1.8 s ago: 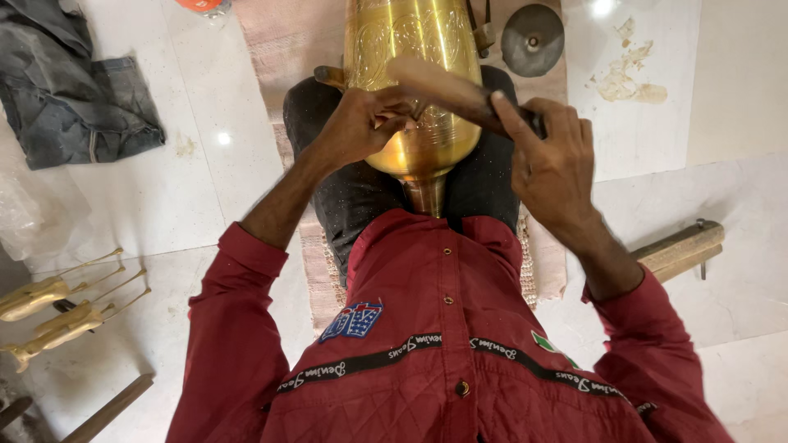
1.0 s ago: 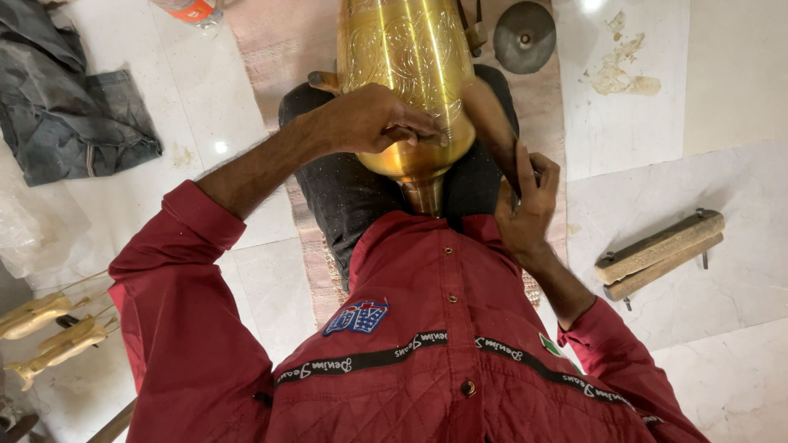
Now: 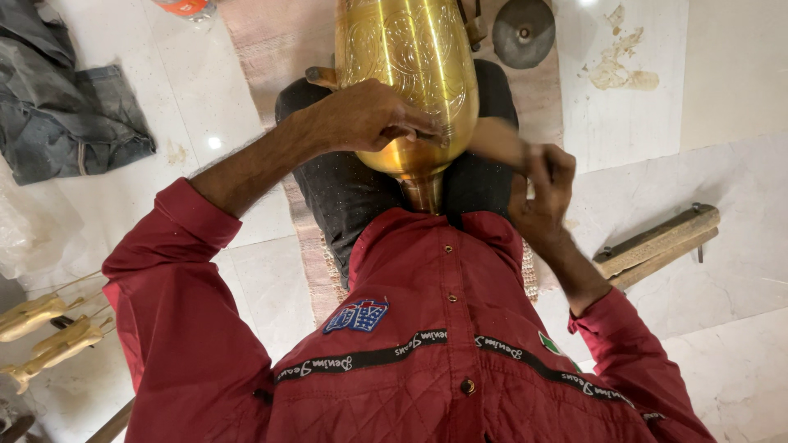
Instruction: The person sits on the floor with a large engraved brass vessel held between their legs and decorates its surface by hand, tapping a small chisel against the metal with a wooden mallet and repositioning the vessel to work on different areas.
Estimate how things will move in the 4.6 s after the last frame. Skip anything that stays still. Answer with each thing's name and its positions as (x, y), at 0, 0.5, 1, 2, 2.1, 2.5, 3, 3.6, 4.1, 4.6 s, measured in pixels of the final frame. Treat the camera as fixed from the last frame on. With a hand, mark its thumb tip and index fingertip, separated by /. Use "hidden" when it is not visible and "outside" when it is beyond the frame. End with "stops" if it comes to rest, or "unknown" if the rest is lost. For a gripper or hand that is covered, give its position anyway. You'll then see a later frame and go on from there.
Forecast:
wooden mallet stick: (511, 148) (482, 103) (442, 45) (406, 67) (424, 55) (453, 69) (445, 45) (425, 54) (426, 59) (447, 75)
small metal chisel: (430, 137) (423, 119) (402, 96) (370, 120) (365, 116) (394, 93) (397, 92) (398, 92) (397, 96) (378, 103)
left hand: (412, 135)/(439, 133) (411, 124)/(432, 110) (394, 116)/(397, 83) (381, 126)/(358, 107) (380, 127)/(358, 108) (393, 109)/(389, 69) (392, 108)/(393, 69) (394, 108)/(395, 78) (395, 110)/(393, 79) (385, 116)/(371, 82)
right hand: (519, 172)/(530, 143) (536, 140)/(522, 104) (518, 79)/(487, 35) (448, 74)/(403, 54) (459, 72)/(417, 45) (513, 86)/(482, 57) (510, 71)/(486, 31) (489, 74)/(454, 45) (489, 73)/(455, 48) (510, 96)/(472, 62)

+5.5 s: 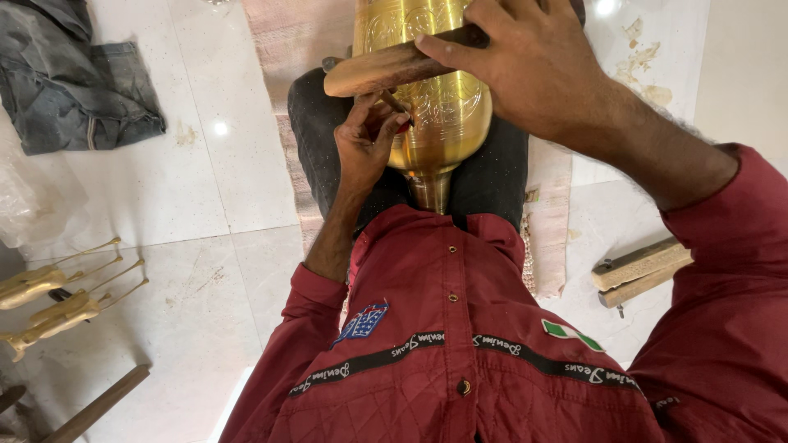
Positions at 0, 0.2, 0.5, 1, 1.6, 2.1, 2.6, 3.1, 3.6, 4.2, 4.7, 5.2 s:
engraved brass vessel: (424, 86) (424, 86) (424, 86) (424, 86) (424, 86) (424, 86) (424, 86) (424, 86) (421, 70) (417, 70) (424, 76) (424, 76)
wooden mallet stick: (437, 53) (433, 55) (425, 46) (411, 52) (460, 44) (416, 39) (405, 32) (406, 45) (519, 55) (503, 54) (551, 77) (503, 74)
small metal chisel: (395, 105) (394, 105) (392, 105) (393, 106) (396, 107) (393, 104) (395, 109) (392, 115) (312, 87) (311, 87) (418, 38) (446, 43)
left hand: (401, 118)/(386, 83) (400, 117)/(383, 83) (399, 119)/(377, 87) (402, 119)/(381, 90) (401, 120)/(385, 87) (399, 119)/(382, 87) (400, 121)/(381, 91) (397, 126)/(378, 101) (321, 86)/(302, 77) (313, 73)/(305, 73) (415, 55)/(425, 20) (434, 59)/(453, 14)
right hand: (484, 58)/(435, 42) (475, 57)/(425, 44) (473, 57)/(420, 40) (479, 64)/(424, 42) (499, 56)/(464, 30) (487, 51)/(438, 29) (488, 56)/(441, 31) (487, 63)/(442, 30) (490, 68)/(490, 62) (484, 70)/(477, 63) (521, 136)/(544, 95) (517, 135)/(529, 80)

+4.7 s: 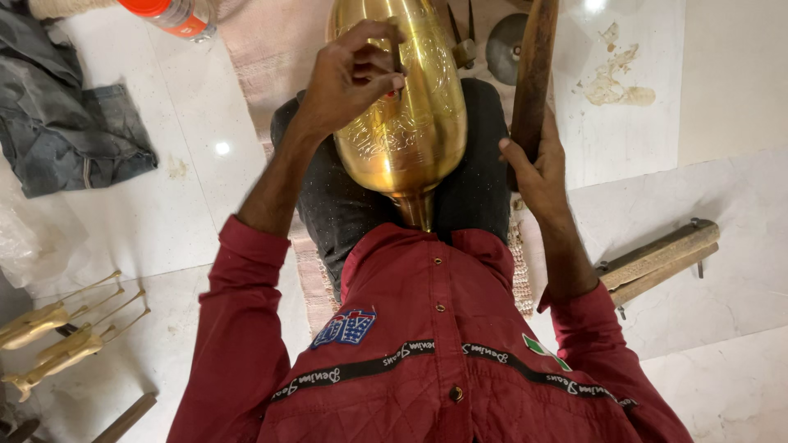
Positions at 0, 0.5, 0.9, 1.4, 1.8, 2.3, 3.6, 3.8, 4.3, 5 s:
wooden mallet stick: (532, 86) (483, 86) (507, 67) (509, 89) (514, 121) (492, 122) (503, 48) (499, 35) (445, 41) (476, 68)
small metal chisel: (395, 59) (425, 60) (435, 63) (449, 77) (452, 91) (448, 109) (410, 61) (397, 61) (400, 64) (415, 51)
left hand: (394, 75)/(400, 42) (414, 77)/(429, 32) (412, 72)/(442, 41) (427, 91)/(459, 60) (428, 102)/(460, 81) (423, 109)/(454, 100) (402, 83)/(409, 50) (397, 87)/(392, 52) (395, 88)/(396, 54) (408, 72)/(417, 35)
right hand: (507, 145)/(527, 103) (502, 144)/(509, 91) (525, 123)/(530, 60) (516, 162)/(536, 111) (503, 174)/(531, 129) (496, 184)/(525, 147) (524, 87)/(513, 38) (522, 76)/(505, 23) (512, 81)/(488, 26) (524, 109)/(509, 64)

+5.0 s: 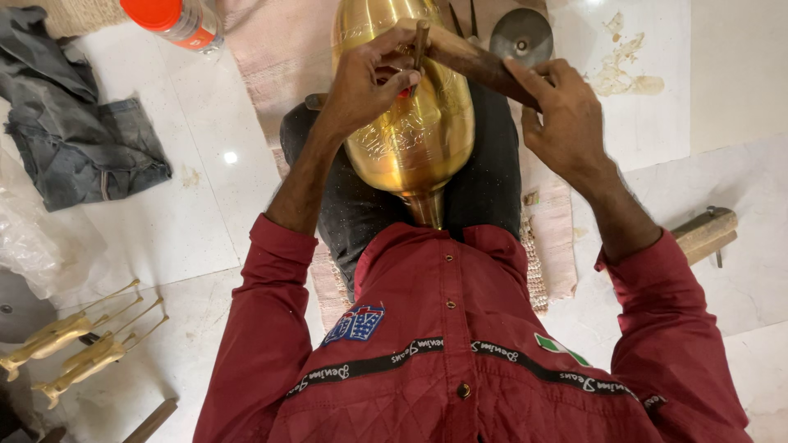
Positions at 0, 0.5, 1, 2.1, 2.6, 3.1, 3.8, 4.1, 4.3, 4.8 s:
wooden mallet stick: (480, 65) (481, 30) (502, 23) (499, 70) (516, 103) (531, 126) (487, 118) (495, 118) (487, 121) (494, 93)
small metal chisel: (419, 50) (421, 54) (418, 50) (440, 69) (451, 98) (447, 111) (445, 111) (426, 95) (420, 46) (429, 68)
left hand: (412, 72)/(421, 35) (410, 68)/(421, 34) (413, 74)/(418, 36) (417, 82)/(441, 55) (427, 104)/(454, 85) (421, 107)/(449, 100) (419, 110)/(442, 102) (420, 100)/(441, 97) (414, 61)/(430, 31) (405, 76)/(435, 49)
right hand: (530, 104)/(514, 58) (535, 68)/(515, 9) (527, 52)/outside (530, 126)/(540, 70) (509, 166)/(537, 125) (499, 178)/(529, 146) (500, 180)/(523, 144) (502, 186)/(522, 145) (497, 183)/(511, 135) (516, 139)/(525, 94)

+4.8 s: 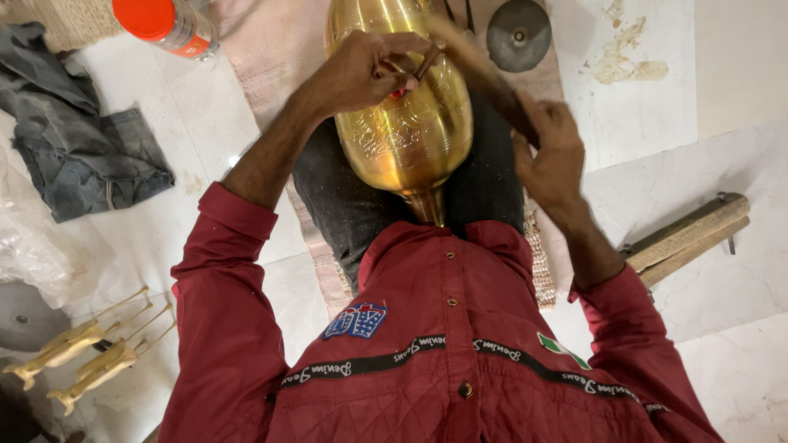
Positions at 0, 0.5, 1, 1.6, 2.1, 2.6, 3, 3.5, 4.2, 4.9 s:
wooden mallet stick: (492, 86) (492, 26) (448, 22) (471, 41) (518, 82) (495, 128) (499, 124) (501, 102) (500, 90) (472, 155)
small metal chisel: (426, 63) (416, 51) (392, 54) (404, 52) (438, 69) (442, 103) (433, 45) (290, 65) (295, 58) (454, 111)
left hand: (402, 73)/(431, 44) (402, 72)/(413, 41) (395, 73)/(392, 43) (401, 72)/(402, 35) (412, 84)/(434, 54) (416, 103)/(442, 95) (421, 56)/(443, 44) (303, 64)/(289, 47) (316, 55)/(294, 34) (431, 113)/(455, 105)
right hand: (517, 131)/(525, 85) (522, 66)/(512, 13) (518, 58)/(489, 9) (518, 84)/(506, 34) (510, 124)/(536, 76) (495, 169)/(520, 135) (491, 182)/(515, 135) (470, 122)/(467, 112) (470, 125)/(478, 109) (478, 200)/(497, 155)

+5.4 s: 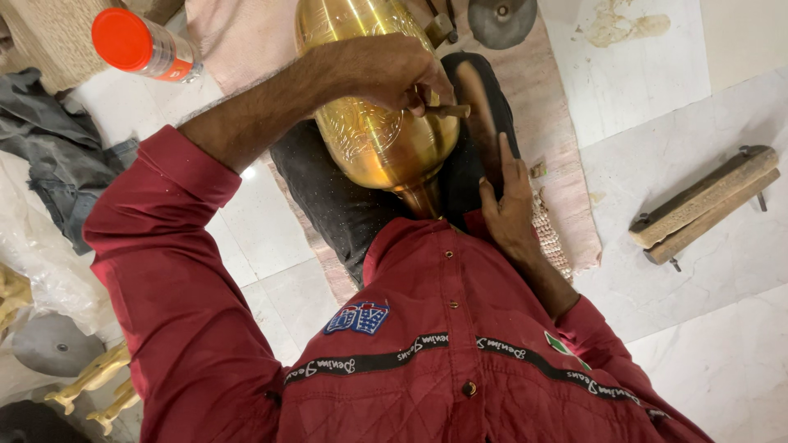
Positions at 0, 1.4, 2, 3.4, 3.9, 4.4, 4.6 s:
wooden mallet stick: (484, 129) (511, 121) (496, 111) (511, 151) (486, 158) (498, 148) (506, 124)
small metal chisel: (446, 111) (446, 103) (445, 103) (443, 128) (437, 136) (451, 139) (456, 76)
left hand: (422, 110)/(452, 102) (422, 100)/(446, 92) (420, 106)/(443, 94) (414, 121)/(440, 118) (423, 138)/(448, 136) (424, 127)/(445, 135) (431, 88)/(461, 59)
right hand: (487, 183)/(507, 135) (493, 157)/(530, 126) (491, 161)/(523, 129) (490, 168)/(519, 142) (496, 175)/(507, 164) (494, 177)/(520, 149) (489, 175)/(521, 127)

